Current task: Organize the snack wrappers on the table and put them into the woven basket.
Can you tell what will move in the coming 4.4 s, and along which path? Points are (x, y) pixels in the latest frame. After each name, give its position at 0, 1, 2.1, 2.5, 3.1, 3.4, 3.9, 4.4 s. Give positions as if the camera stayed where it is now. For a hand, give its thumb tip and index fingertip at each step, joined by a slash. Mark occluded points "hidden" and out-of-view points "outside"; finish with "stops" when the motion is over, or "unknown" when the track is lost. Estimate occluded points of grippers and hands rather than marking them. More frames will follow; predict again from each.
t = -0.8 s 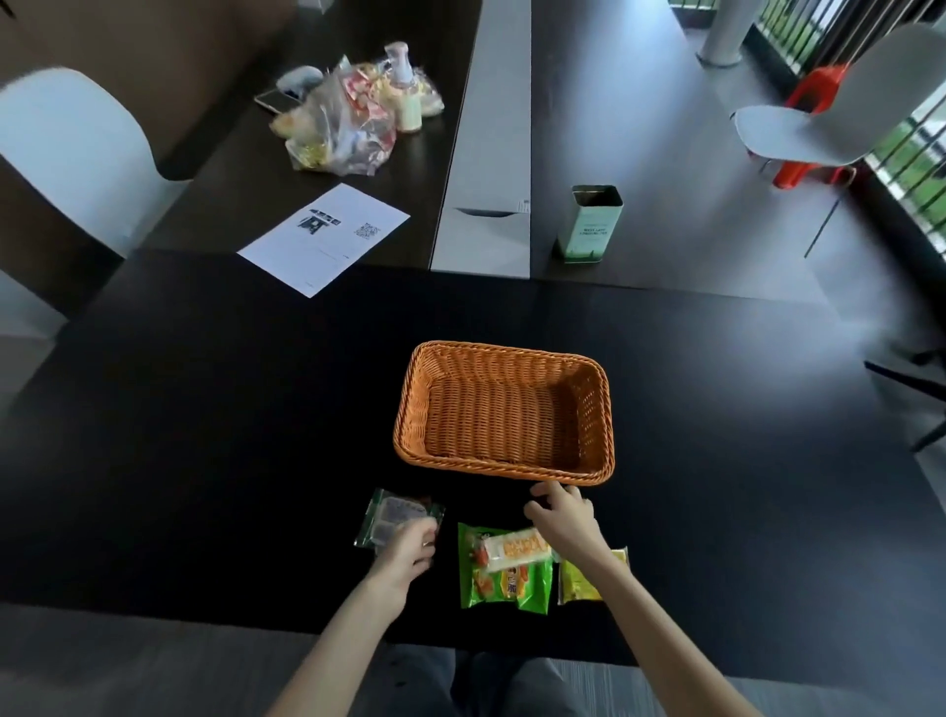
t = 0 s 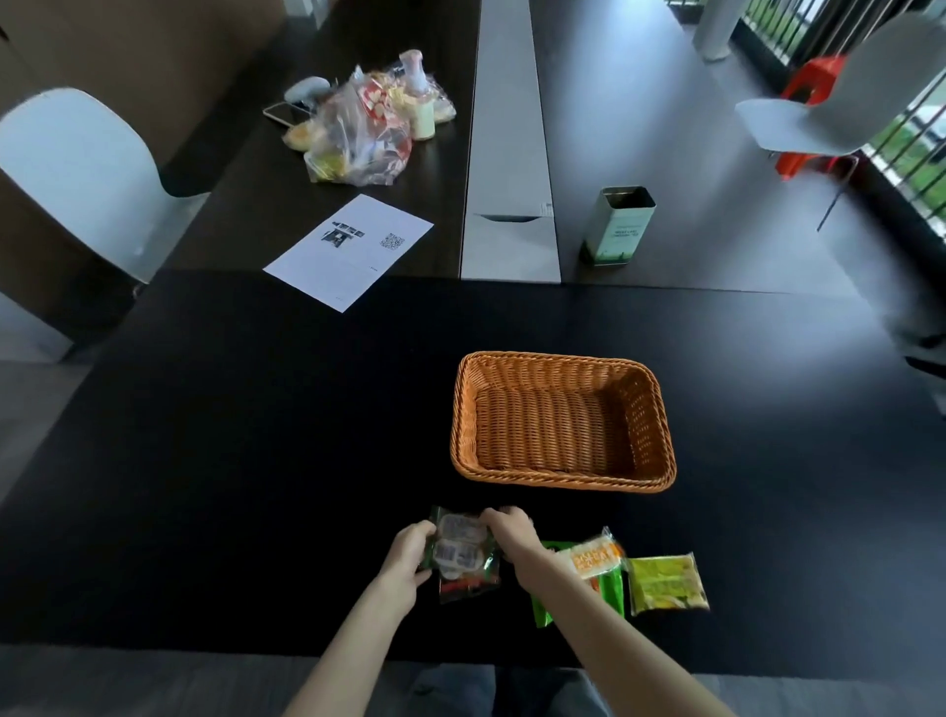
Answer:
clear snack packet with green edges: (463, 551) (419, 448) (518, 409) stops
green snack bag with white-orange snack bar: (585, 574) (585, 574) (585, 574) (585, 574) (579, 581) (579, 578) (585, 535) (597, 403)
left hand: (433, 531)/(443, 533) (384, 431)/(390, 413) (505, 384)/(513, 391) (501, 389)/(501, 380) (550, 562)/(560, 561) (546, 558)/(561, 559) (555, 515)/(575, 515) (575, 373)/(560, 386)
right hand: (476, 516)/(482, 527) (440, 412)/(438, 399) (534, 388)/(544, 382) (615, 386)/(599, 382) (603, 546)/(617, 532) (599, 551)/(611, 532) (609, 494)/(607, 469) (622, 369)/(608, 377)

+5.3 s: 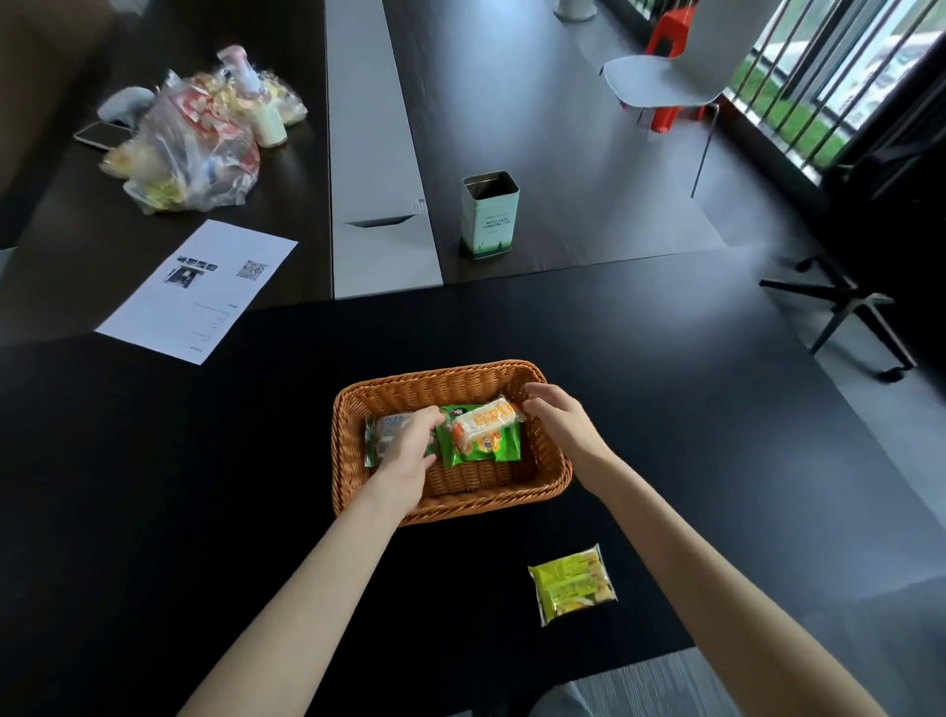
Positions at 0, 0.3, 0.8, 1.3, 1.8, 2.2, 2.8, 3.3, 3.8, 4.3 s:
yellow-green snack packet: (572, 584) (572, 584) (571, 593) (498, 441) (400, 480) (397, 484) stops
left hand: (443, 419)/(445, 413) (493, 538)/(504, 529) (546, 584)/(563, 587) (461, 435)/(461, 419) (372, 471)/(384, 467) (377, 465)/(383, 462) (349, 463)/(357, 458) (331, 460)/(336, 458) (329, 460)/(333, 458) (313, 446)/(304, 438)
right hand: (525, 407)/(522, 387) (608, 520)/(601, 499) (593, 577)/(582, 569) (539, 426)/(532, 410) (427, 458)/(426, 462) (429, 457)/(423, 472) (550, 435)/(552, 431) (539, 429)/(536, 428) (538, 431)/(535, 429) (536, 406)/(550, 396)

